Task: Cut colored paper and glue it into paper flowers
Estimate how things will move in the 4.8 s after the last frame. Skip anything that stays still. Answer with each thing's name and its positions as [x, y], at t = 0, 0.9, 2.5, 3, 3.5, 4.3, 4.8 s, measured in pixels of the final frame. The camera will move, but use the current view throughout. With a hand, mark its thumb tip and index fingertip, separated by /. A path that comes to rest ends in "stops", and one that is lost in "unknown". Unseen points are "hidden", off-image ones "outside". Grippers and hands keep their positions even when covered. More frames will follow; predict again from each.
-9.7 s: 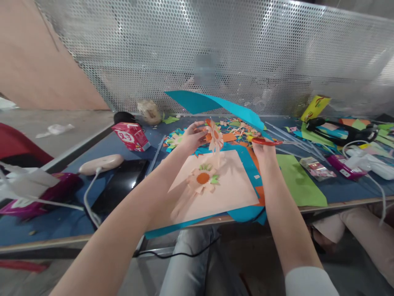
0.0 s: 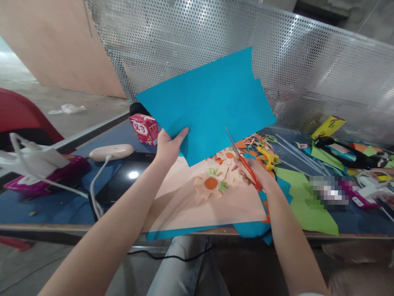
large blue paper sheet: [208, 104] [210, 107] hidden [211, 106] [210, 108] [216, 112] [216, 113]

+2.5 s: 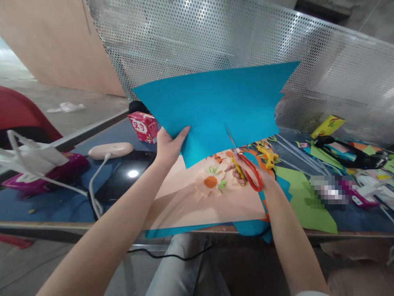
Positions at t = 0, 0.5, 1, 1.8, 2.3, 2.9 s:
large blue paper sheet: hidden [211, 104] [210, 106] [215, 110] [216, 112] [213, 121]

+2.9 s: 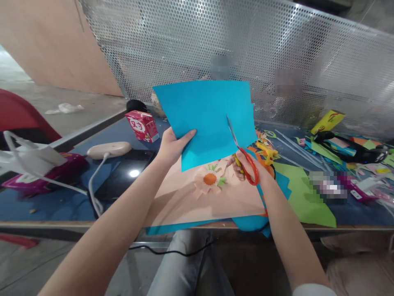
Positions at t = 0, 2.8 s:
large blue paper sheet: [211, 118] [210, 140]

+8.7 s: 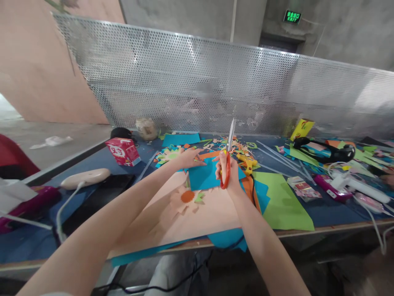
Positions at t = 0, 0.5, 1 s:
large blue paper sheet: [205, 174] [205, 171] [189, 126]
left hand: [205, 163]/[204, 149] [204, 163]/[205, 150] [177, 139]/[173, 141]
right hand: [219, 150]/[215, 161] [216, 151]/[214, 162] [219, 150]/[221, 155]

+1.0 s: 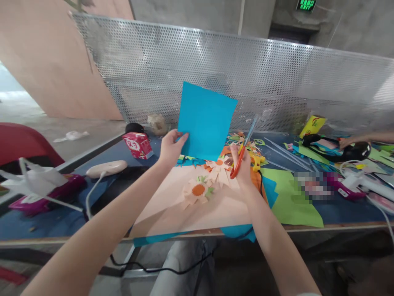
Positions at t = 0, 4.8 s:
red-handled scissors: [242, 152] [221, 173]
large blue paper sheet: [205, 122] [162, 140]
left hand: [189, 134]/[185, 137] [181, 143]/[179, 145]
right hand: [230, 145]/[231, 150] [213, 180]/[222, 187]

